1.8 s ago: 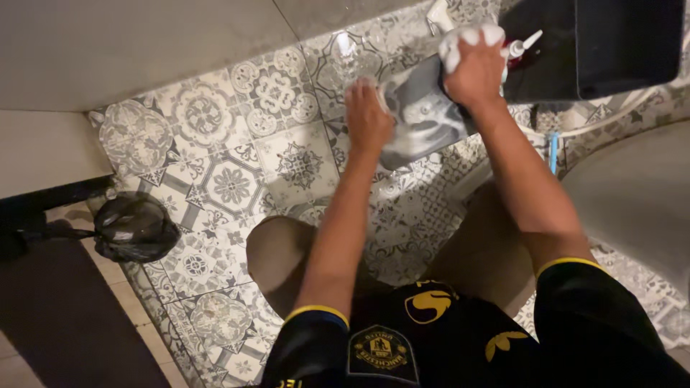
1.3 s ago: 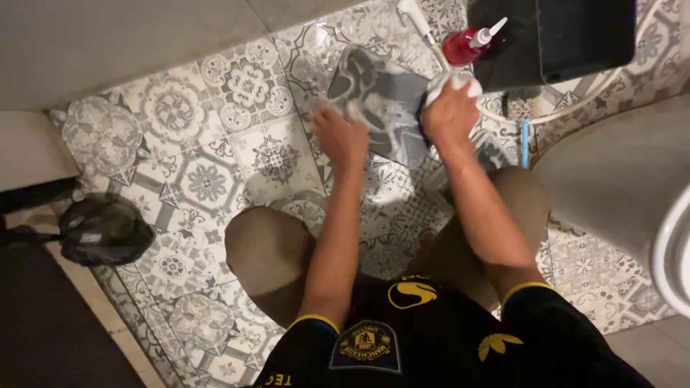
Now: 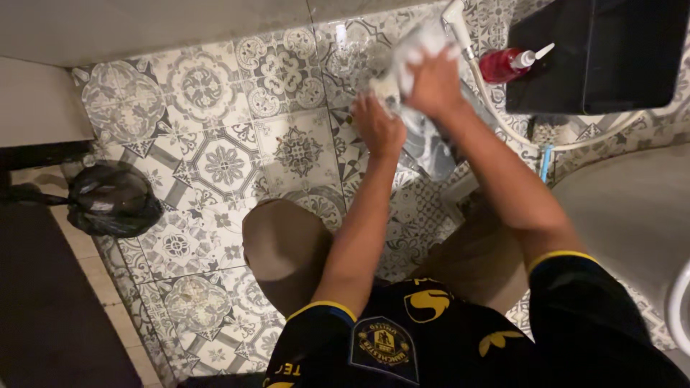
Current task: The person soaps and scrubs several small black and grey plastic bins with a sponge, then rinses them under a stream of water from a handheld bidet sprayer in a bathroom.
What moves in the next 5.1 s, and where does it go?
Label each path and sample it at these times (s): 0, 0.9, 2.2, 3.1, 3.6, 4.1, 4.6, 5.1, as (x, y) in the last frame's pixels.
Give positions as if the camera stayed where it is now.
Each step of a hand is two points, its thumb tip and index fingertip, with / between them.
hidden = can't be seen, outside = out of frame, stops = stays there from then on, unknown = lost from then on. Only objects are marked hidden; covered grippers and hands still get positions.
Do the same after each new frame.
dark grey plastic bin: (423, 124) (426, 126) (428, 129) (440, 120) (463, 107) (450, 96) (423, 96) (435, 106)
soapy blue-green sponge: (420, 52) (423, 50) (461, 55) (413, 158) (505, 146) (483, 143) (482, 134) (504, 122)
left hand: (387, 114)/(369, 90) (383, 108)/(369, 94) (386, 106)/(380, 81) (379, 85)/(390, 68) (400, 94)/(413, 67) (403, 124)/(412, 102) (368, 130)/(363, 120) (384, 151)/(370, 128)
right hand: (406, 79)/(412, 60) (415, 64)/(418, 52) (435, 89)/(440, 67) (415, 184)/(403, 175) (487, 156)/(509, 142) (481, 142)/(490, 140) (481, 130)/(482, 118) (505, 108)/(495, 109)

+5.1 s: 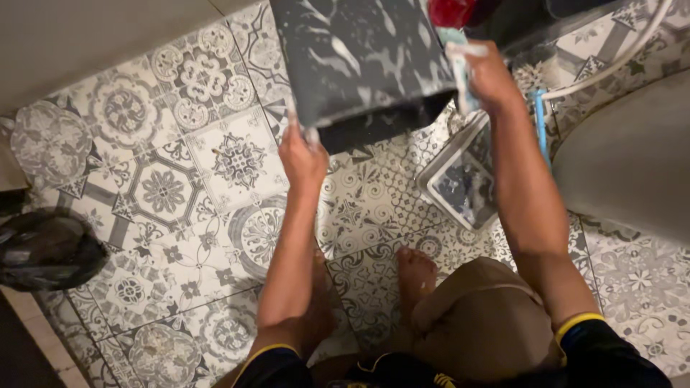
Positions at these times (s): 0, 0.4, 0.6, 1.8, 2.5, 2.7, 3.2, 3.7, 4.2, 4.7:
dark grey plastic bin: (364, 65) (379, 74) (399, 71) (377, 80) (360, 102) (352, 97) (360, 103) (360, 100) (361, 94) (362, 78)
soapy blue-green sponge: (459, 67) (504, 73) (401, 111) (390, 125) (320, 115) (310, 107) (320, 82) (340, 110) (356, 86) (358, 123)
left hand: (316, 133)/(291, 108) (313, 97)/(291, 73) (347, 119)/(317, 85) (291, 63)/(298, 50) (282, 96)/(281, 84) (277, 84)/(278, 65) (288, 77)/(287, 53) (289, 66)/(286, 42) (315, 99)/(280, 72) (317, 112)/(298, 77)
right hand: (454, 48)/(444, 54) (477, 81)/(475, 70) (391, 136)/(393, 121) (389, 149)/(393, 123) (320, 106)/(311, 115) (314, 107)/(305, 111) (315, 84)/(307, 82) (330, 112)/(323, 113) (344, 117)/(347, 108) (355, 149)/(357, 140)

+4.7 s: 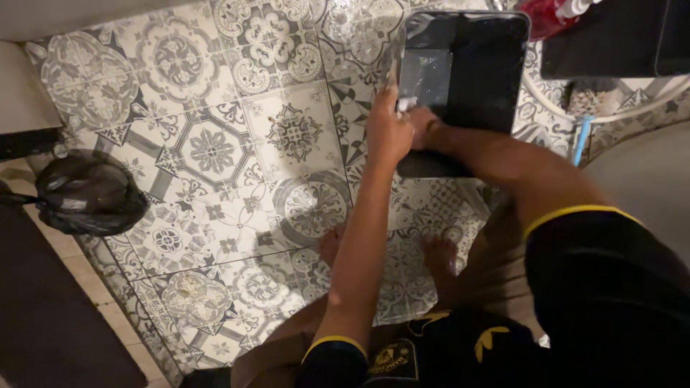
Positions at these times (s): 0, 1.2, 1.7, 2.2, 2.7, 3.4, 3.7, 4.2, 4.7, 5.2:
dark grey plastic bin: (458, 92) (456, 92) (456, 91) (461, 91) (460, 89) (458, 85) (458, 78) (435, 45) (446, 35) (437, 39)
soapy blue-green sponge: (408, 107) (411, 65) (409, 62) (410, 58) (409, 43) (408, 14) (412, 75) (398, 94) (383, 81) (362, 94)
left hand: (403, 113)/(393, 75) (400, 114)/(389, 82) (399, 116)/(390, 79) (403, 115)/(394, 76) (410, 103)/(393, 78) (404, 86)/(389, 69) (402, 86)/(393, 68) (392, 101)/(386, 85) (374, 70)/(371, 57) (377, 116)/(363, 92)
right hand: (400, 133)/(402, 124) (397, 93)/(402, 78) (395, 67)/(388, 71) (382, 68)/(385, 70) (381, 66)/(382, 73) (407, 32)/(403, 32) (410, 77)/(400, 66) (393, 93)/(388, 85) (378, 94)/(370, 85) (366, 108)/(368, 98)

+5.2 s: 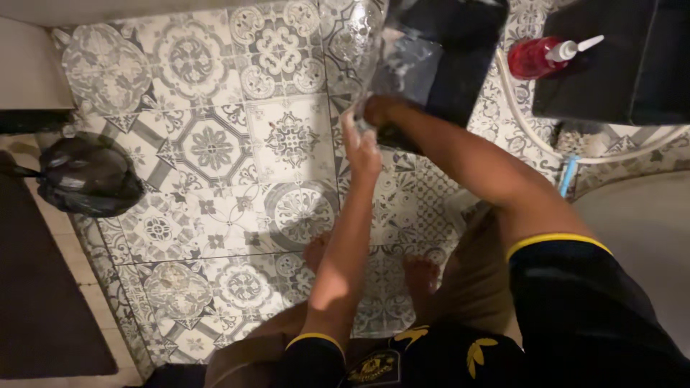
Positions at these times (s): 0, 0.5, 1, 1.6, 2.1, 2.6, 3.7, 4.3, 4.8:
dark grey plastic bin: (431, 67) (461, 78) (461, 74) (459, 76) (463, 77) (457, 80) (433, 97) (440, 95) (434, 94)
soapy blue-green sponge: (362, 110) (399, 101) (393, 107) (433, 68) (394, 107) (395, 114) hidden (389, 76) (401, 101)
left hand: (369, 132)/(358, 107) (381, 120)/(378, 92) (381, 114)/(380, 89) (382, 118)/(379, 90) (386, 112)/(377, 87) (388, 117)/(352, 72) (362, 114)/(352, 92) (363, 106)/(356, 88) (358, 107)/(351, 86)
right hand: (365, 123)/(368, 115) (389, 78)/(402, 64) (395, 116)/(397, 111) (411, 94)/(412, 85) (388, 113)/(389, 102) (381, 99)/(378, 105) (368, 118)/(372, 116) (379, 107)/(383, 104) (373, 133)/(376, 129)

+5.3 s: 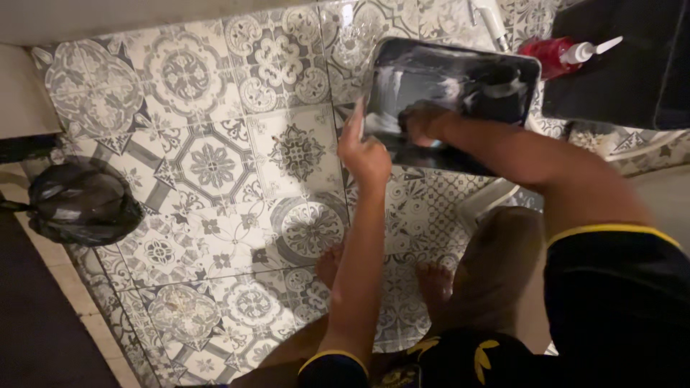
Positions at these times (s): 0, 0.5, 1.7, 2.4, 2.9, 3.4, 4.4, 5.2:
dark grey plastic bin: (448, 106) (454, 106) (430, 107) (438, 104) (436, 105) (420, 122) (427, 120) (434, 100)
soapy blue-green sponge: (418, 127) (419, 129) (393, 65) (403, 66) (402, 66) (369, 92) (371, 79) (386, 66)
left hand: (368, 140)/(361, 98) (369, 133)/(367, 100) (363, 108)/(353, 73) (370, 110)/(359, 68) (370, 109)/(358, 68) (367, 124)/(343, 67) (353, 101)/(351, 64) (370, 119)/(366, 102)
right hand: (403, 137)/(402, 128) (420, 140)/(424, 136) (394, 68)/(401, 49) (381, 83)/(388, 81) (387, 101)/(389, 87) (376, 103)/(370, 91) (370, 111)/(369, 107) (369, 93)/(372, 91)

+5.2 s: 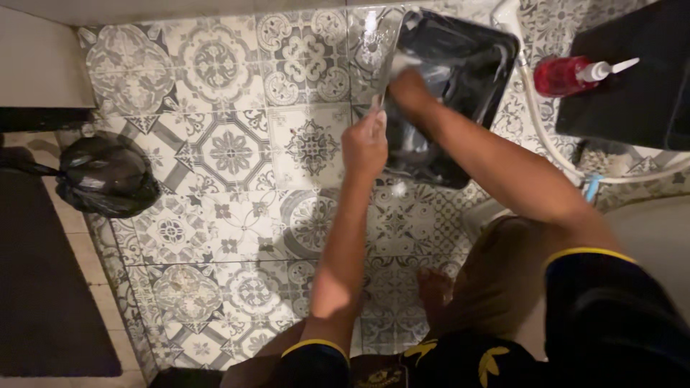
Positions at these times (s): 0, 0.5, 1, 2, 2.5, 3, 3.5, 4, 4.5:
dark grey plastic bin: (444, 99) (446, 81) (447, 89) (438, 92) (444, 98) (450, 109) (451, 109) (448, 119) (447, 119)
soapy blue-green sponge: (401, 67) (389, 117) (378, 101) (410, 80) (426, 74) (390, 100) (390, 109) (384, 97) (395, 99)
left hand: (381, 113)/(379, 97) (368, 100)/(372, 100) (358, 107)/(357, 95) (365, 120)/(339, 87) (377, 126)/(352, 84) (377, 122)/(364, 71) (380, 121)/(367, 67) (385, 102)/(371, 63) (378, 108)/(365, 67)
right hand: (382, 92)/(385, 90) (380, 109)/(382, 108) (375, 110)/(378, 107) (409, 74)/(411, 70) (420, 76)/(421, 73) (387, 100)/(381, 94) (377, 110)/(371, 107) (385, 102)/(379, 93) (394, 130)/(395, 125)

